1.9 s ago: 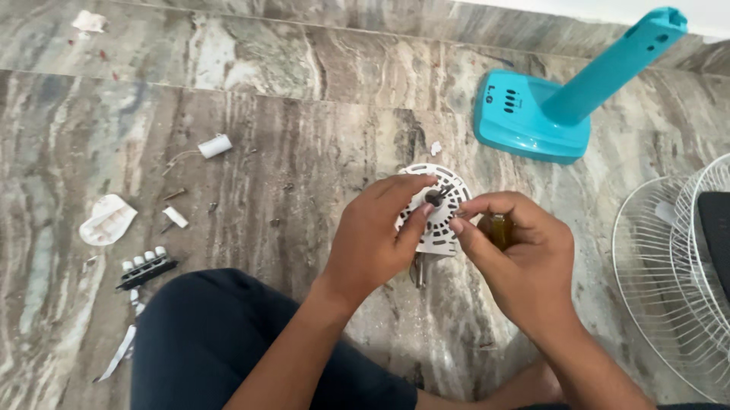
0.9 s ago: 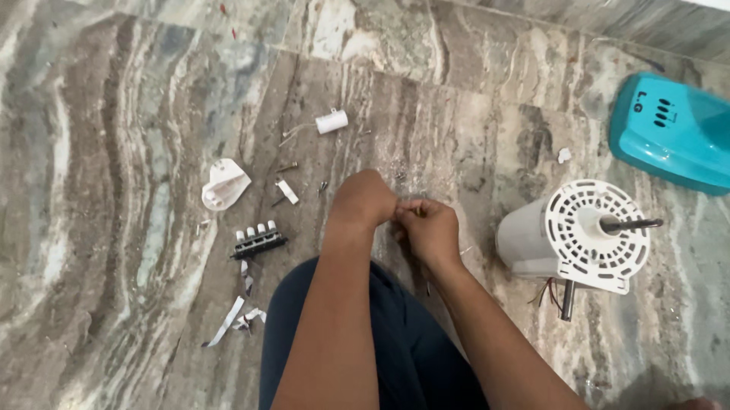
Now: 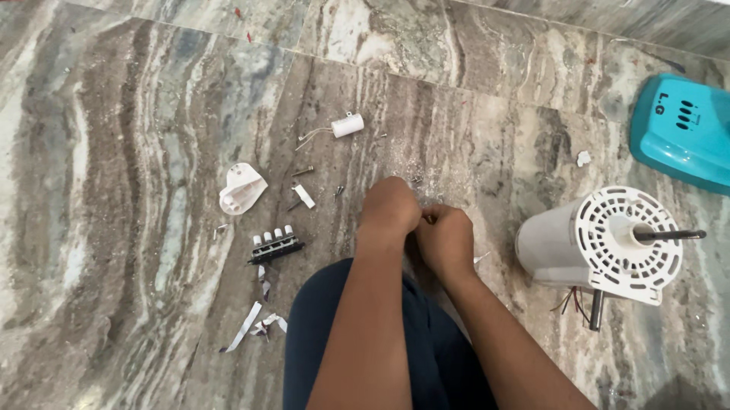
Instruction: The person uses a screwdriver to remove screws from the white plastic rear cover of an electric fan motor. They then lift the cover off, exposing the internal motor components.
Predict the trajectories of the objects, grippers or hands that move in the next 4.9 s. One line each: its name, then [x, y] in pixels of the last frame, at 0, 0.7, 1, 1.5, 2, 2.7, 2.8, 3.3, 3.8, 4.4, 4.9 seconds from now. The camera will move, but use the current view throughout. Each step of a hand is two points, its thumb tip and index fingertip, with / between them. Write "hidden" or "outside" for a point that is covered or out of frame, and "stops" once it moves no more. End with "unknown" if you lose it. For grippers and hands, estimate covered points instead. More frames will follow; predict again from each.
yellow-handled screwdriver: hidden [480, 291] outside outside outside outside outside outside outside outside outside
fan motor with white slotted cover: [611, 244] [611, 244] [611, 244] [619, 253] [626, 251] [630, 248] [632, 253] [627, 259] [631, 261] stops
left hand: [403, 205]/[402, 201] [427, 170]/[415, 164] [530, 202]/[523, 192] [629, 303]/[619, 205] [646, 308]/[594, 204] [629, 302]/[639, 225] [626, 308]/[642, 232] [615, 308]/[640, 235] [616, 310]/[643, 238] stops
right hand: [418, 218]/[421, 215] [500, 250]/[487, 229] outside outside outside outside outside outside outside outside outside

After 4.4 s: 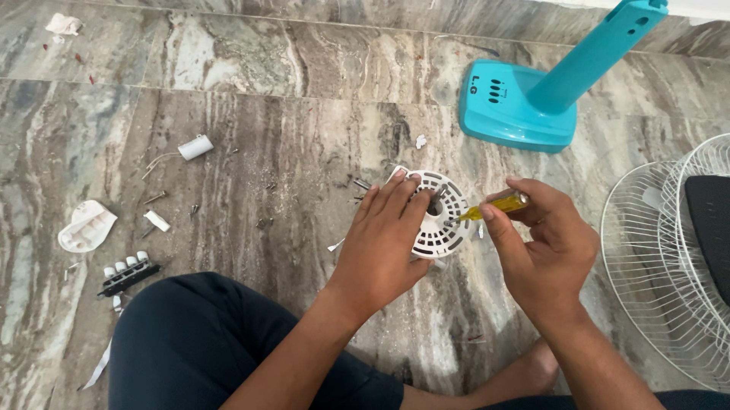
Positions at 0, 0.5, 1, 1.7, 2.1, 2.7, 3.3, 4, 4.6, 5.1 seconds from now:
right hand: [489, 209]/[513, 180] [485, 208]/[503, 169] [481, 207]/[500, 169] [479, 203]/[486, 165] [473, 207]/[492, 164] [481, 200]/[489, 163] [485, 202]/[503, 162] [482, 209]/[490, 176] [501, 198]/[496, 166] [488, 209]/[494, 169]

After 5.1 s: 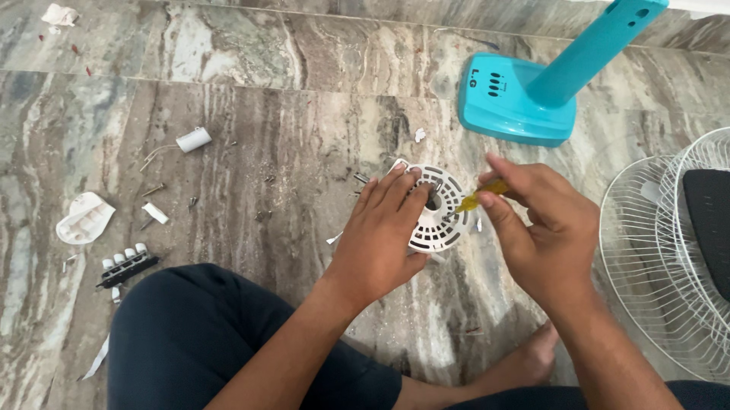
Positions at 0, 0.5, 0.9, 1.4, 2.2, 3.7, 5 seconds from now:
left hand: [425, 253]/[426, 187] [431, 255]/[425, 188] [429, 214]/[426, 194] [435, 210]/[434, 194] [429, 204]/[425, 194] stops
right hand: [482, 198]/[488, 158] [480, 201]/[493, 156] [480, 199]/[492, 157] [476, 202]/[485, 160] [478, 205]/[509, 174] [490, 200]/[496, 172] [488, 200]/[491, 167]

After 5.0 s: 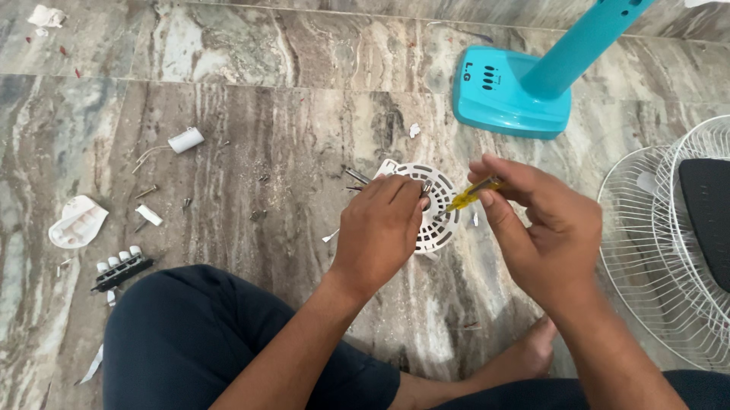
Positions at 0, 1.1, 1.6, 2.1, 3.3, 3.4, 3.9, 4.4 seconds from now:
right hand: [484, 195]/[486, 161] [479, 199]/[490, 172] [474, 206]/[482, 179] [481, 206]/[485, 173] [486, 203]/[485, 173] [480, 206]/[485, 178] [489, 201]/[492, 175] [494, 192]/[488, 170]

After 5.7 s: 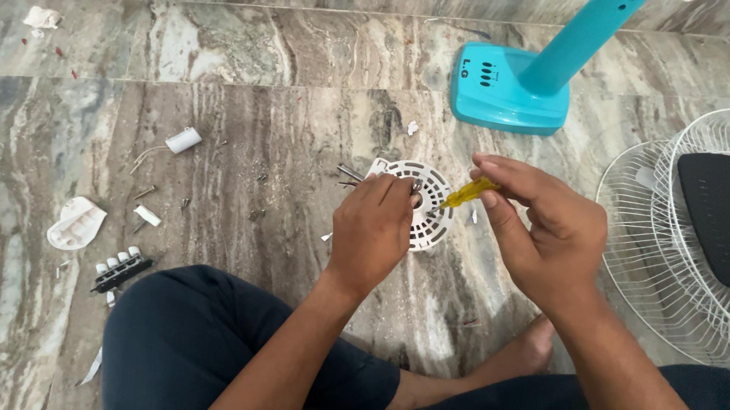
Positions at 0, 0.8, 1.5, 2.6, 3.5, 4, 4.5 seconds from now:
yellow-handled screwdriver: [462, 195] [459, 200] [461, 198] [461, 199] [496, 195] [477, 215] [468, 220]
right hand: [484, 194]/[486, 165] [479, 200]/[486, 178] [486, 201]/[488, 174] [481, 204]/[488, 181] [531, 182]/[528, 166] [450, 217]/[446, 208] [435, 226]/[441, 215]

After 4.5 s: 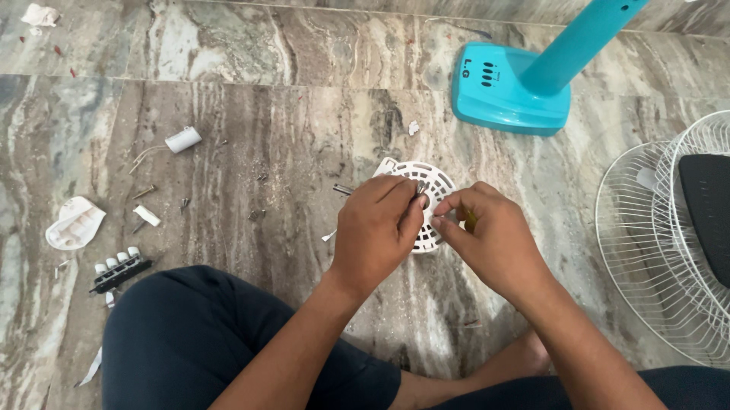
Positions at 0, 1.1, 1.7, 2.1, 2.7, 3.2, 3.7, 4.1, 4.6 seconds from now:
yellow-handled screwdriver: [469, 220] [513, 195] [490, 202] [487, 202] [489, 212] [479, 222] [479, 220] [539, 183] [444, 209]
small metal screw: [436, 215] [439, 216] [439, 215] [438, 216] [435, 214] [434, 213] [433, 210] [420, 202] [397, 188]
left hand: [423, 200]/[417, 191] [423, 199]/[417, 192] [424, 199]/[418, 191] [422, 198]/[418, 189] [420, 210]/[430, 189] [425, 221]/[432, 211] [414, 212]/[423, 209] [431, 202]/[427, 192] [390, 190]/[389, 185]
right hand: [436, 225]/[442, 215] [531, 173]/[537, 173] [504, 181]/[498, 175] [499, 179]/[496, 170] [492, 208]/[496, 205] [488, 221]/[485, 230] [483, 217]/[481, 230] [511, 191]/[506, 197] [405, 204]/[400, 180]

